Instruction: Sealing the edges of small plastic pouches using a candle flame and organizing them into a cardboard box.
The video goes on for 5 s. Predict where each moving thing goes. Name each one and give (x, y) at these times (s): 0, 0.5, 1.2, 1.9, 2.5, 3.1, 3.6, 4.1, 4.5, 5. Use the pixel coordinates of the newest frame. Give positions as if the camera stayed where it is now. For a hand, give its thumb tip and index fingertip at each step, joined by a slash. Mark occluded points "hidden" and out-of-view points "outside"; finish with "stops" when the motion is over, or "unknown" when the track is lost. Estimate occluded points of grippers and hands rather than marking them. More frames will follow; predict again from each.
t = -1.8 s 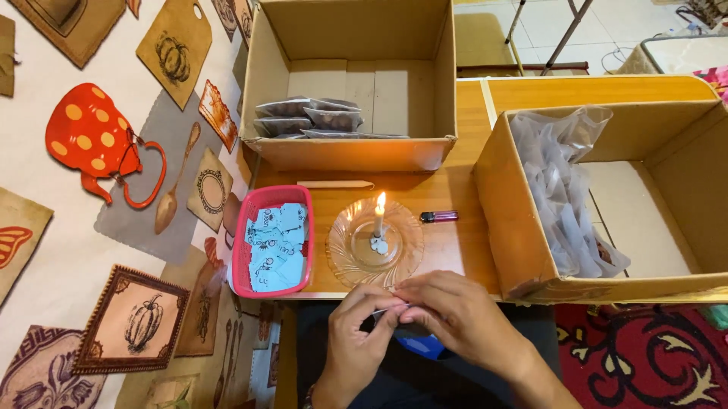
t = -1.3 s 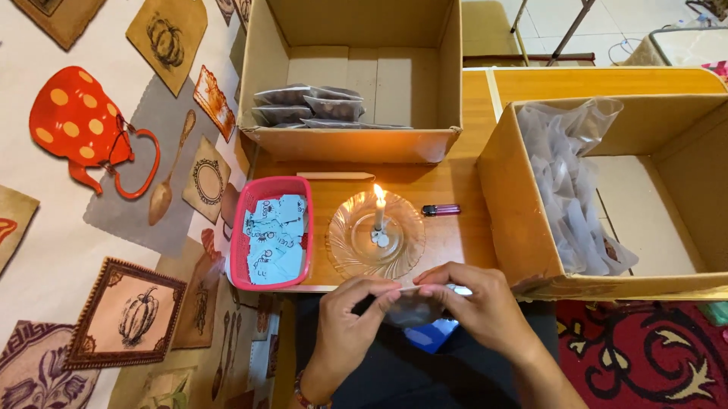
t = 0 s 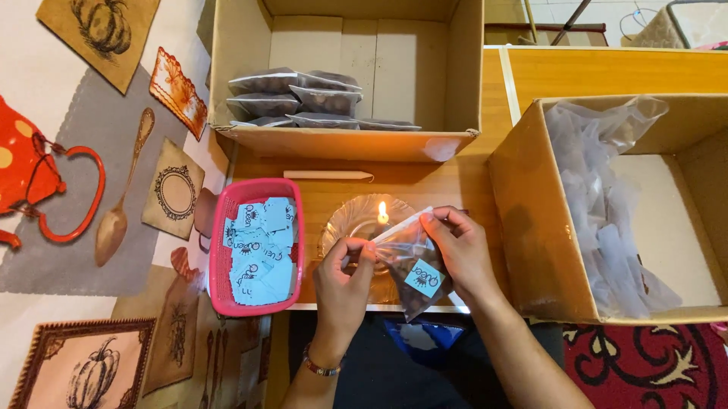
filled plastic pouch with folded top and blue label: (409, 261) (410, 250) (399, 251) (393, 260) (405, 251) (394, 257) (395, 276) (415, 338) (427, 384) (434, 396)
left hand: (371, 248)/(375, 254) (370, 236)/(375, 247) (356, 237)/(362, 248) (347, 252)/(355, 264) (362, 238)/(371, 252) (351, 249)/(359, 257) (345, 271)/(352, 287) (389, 328)/(393, 315) (412, 376)/(416, 372) (426, 383)/(430, 375)
right hand: (425, 217)/(422, 224) (427, 204)/(422, 210) (412, 207)/(405, 210) (401, 217)/(398, 225) (419, 205)/(411, 209) (402, 212)/(397, 215) (402, 230)/(402, 245) (437, 302)/(434, 309) (443, 375)/(437, 352) (438, 389)/(432, 379)

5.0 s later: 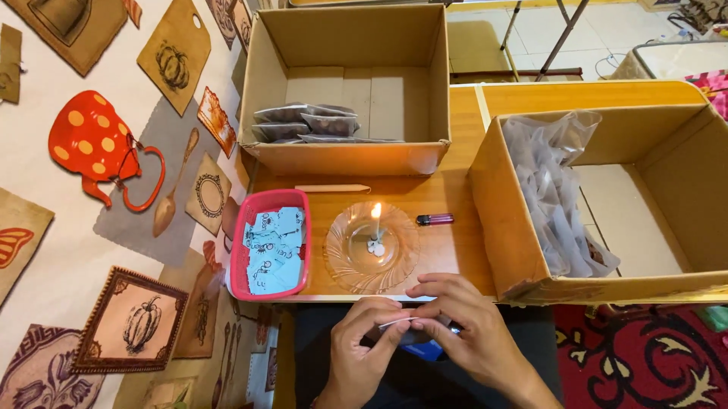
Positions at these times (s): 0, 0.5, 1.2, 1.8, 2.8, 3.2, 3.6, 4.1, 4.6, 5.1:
filled plastic pouch with folded top and blue label: (412, 331) (396, 325) (409, 339) (400, 335) (407, 334) (390, 328) (371, 342) (388, 358) (402, 223) (384, 92)
left hand: (405, 321)/(409, 317) (380, 311)/(386, 309) (394, 320)/(403, 315) (386, 312)/(389, 309) (393, 317)/(400, 319) (369, 301)/(380, 302) (358, 279)/(369, 289) (404, 303)/(418, 288) (396, 204)/(399, 175) (373, 75)/(374, 57)
right hand: (414, 322)/(409, 318) (413, 310)/(409, 308) (412, 319)/(409, 315) (413, 321)/(418, 321) (401, 328)/(402, 323) (405, 323)/(411, 323) (416, 312)/(399, 298) (399, 327)/(391, 321) (408, 190)/(404, 183) (393, 102)/(384, 62)

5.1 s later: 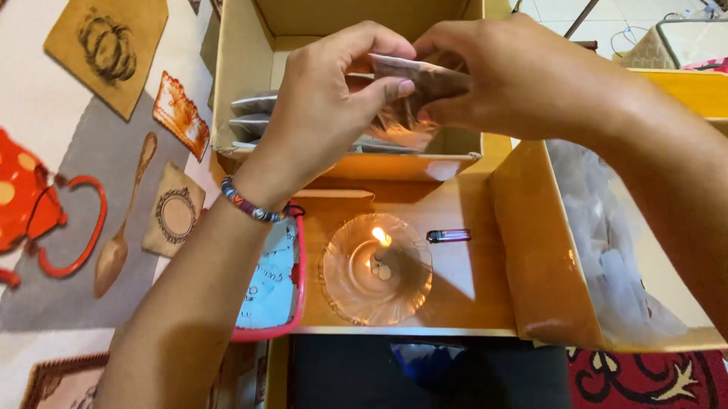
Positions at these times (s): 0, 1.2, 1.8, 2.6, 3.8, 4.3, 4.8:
filled plastic pouch with folded top and blue label: (412, 100) (385, 119) (387, 122) (428, 178) stops
filled frosted plastic pouch with long open top: (615, 154) (615, 154) (615, 154) (615, 154) (616, 169) (676, 163) outside
left hand: (408, 86)/(412, 62) (365, 123)/(366, 118) (359, 121)/(364, 118) (608, 201)/(624, 196) (626, 148)/(639, 133) (721, 121)/(721, 123) outside
right hand: (429, 121)/(417, 59) (410, 133)/(388, 115) (426, 131)/(395, 122) (674, 191)/(675, 186) (723, 312)/(710, 307) outside/(721, 304) outside

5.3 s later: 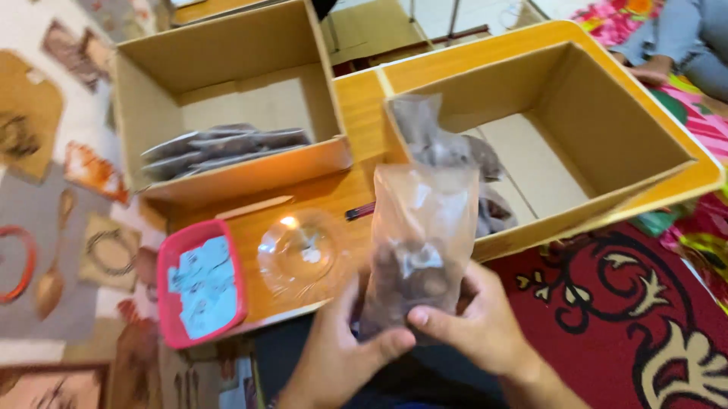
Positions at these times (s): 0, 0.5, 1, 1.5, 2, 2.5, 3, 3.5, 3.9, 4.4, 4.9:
filled frosted plastic pouch with long open top: (417, 252) (384, 298) (388, 308) (379, 312) (370, 311) (395, 347) (375, 348) (356, 339) (352, 339) (320, 297) (338, 301)
left hand: (411, 336)/(397, 265) (370, 376)/(358, 336) (349, 390)/(361, 347) (337, 372)/(342, 373) (340, 372)/(342, 330) (353, 397)/(363, 360) outside/(349, 355) (324, 393)/(339, 346) outside/(338, 338) (326, 354)/(324, 337) (316, 341)/(322, 336)
right hand: (415, 316)/(415, 266) (369, 370)/(371, 309) (360, 347)/(365, 325) (335, 351)/(333, 309) (328, 343)/(329, 312) (330, 328)/(280, 323) (307, 320)/(305, 303) (343, 349)/(363, 346) (349, 331)/(356, 330) (320, 365)/(318, 323) (343, 369)/(335, 327)

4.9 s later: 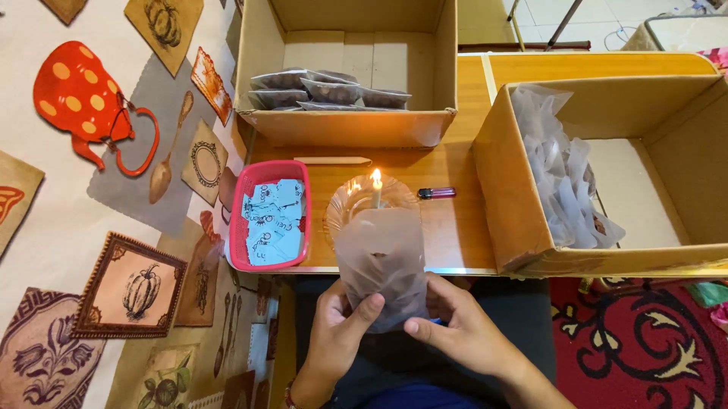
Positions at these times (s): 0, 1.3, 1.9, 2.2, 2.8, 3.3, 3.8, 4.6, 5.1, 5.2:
filled frosted plastic pouch with long open top: (382, 268) (361, 260) (367, 267) (374, 269) (362, 277) (387, 315) (361, 318) (326, 319) (303, 321) (302, 319)
left hand: (381, 295)/(380, 293) (391, 298)/(386, 279) (381, 290)/(391, 282) (392, 293)/(398, 279) (362, 288)/(378, 278) (372, 312)/(396, 306) (356, 343)/(380, 332) (333, 360)/(330, 324) (308, 355)/(312, 323) (307, 352)/(313, 327)
right hand: (406, 325)/(395, 286) (400, 309)/(396, 292) (402, 313)/(397, 310) (394, 321)/(387, 284) (379, 331)/(374, 301) (407, 238)/(395, 211) (323, 244)/(318, 252) (273, 226)/(275, 231) (267, 238)/(247, 233) (266, 237)/(251, 235)

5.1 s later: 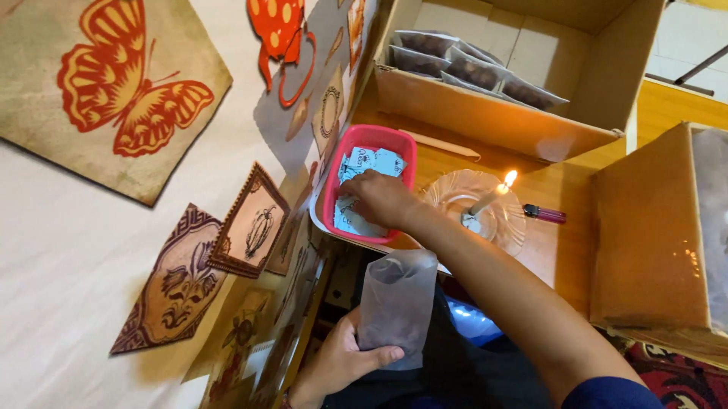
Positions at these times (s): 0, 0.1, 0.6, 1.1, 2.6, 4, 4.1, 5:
filled frosted plastic pouch with long open top: (397, 309) (396, 307) (406, 303) (439, 309) (527, 335) (522, 323) (519, 323) (516, 325)
small blue paper label: hidden hidden (372, 194) (475, 213) (538, 334) (527, 350) (521, 347) (511, 345)
left hand: (402, 349)/(401, 313) (401, 345)/(401, 317) (413, 340)/(409, 306) (446, 350)/(439, 308) (523, 354)/(521, 327) (520, 327)/(519, 319) (517, 326)/(523, 316) (514, 326)/(521, 294)
right hand: (359, 205)/(339, 194) (358, 205)/(343, 197) (376, 186)/(374, 185) (479, 210)/(483, 225) (570, 338)/(552, 322) (537, 331)/(548, 339) (528, 334)/(542, 329) (530, 330)/(533, 332)

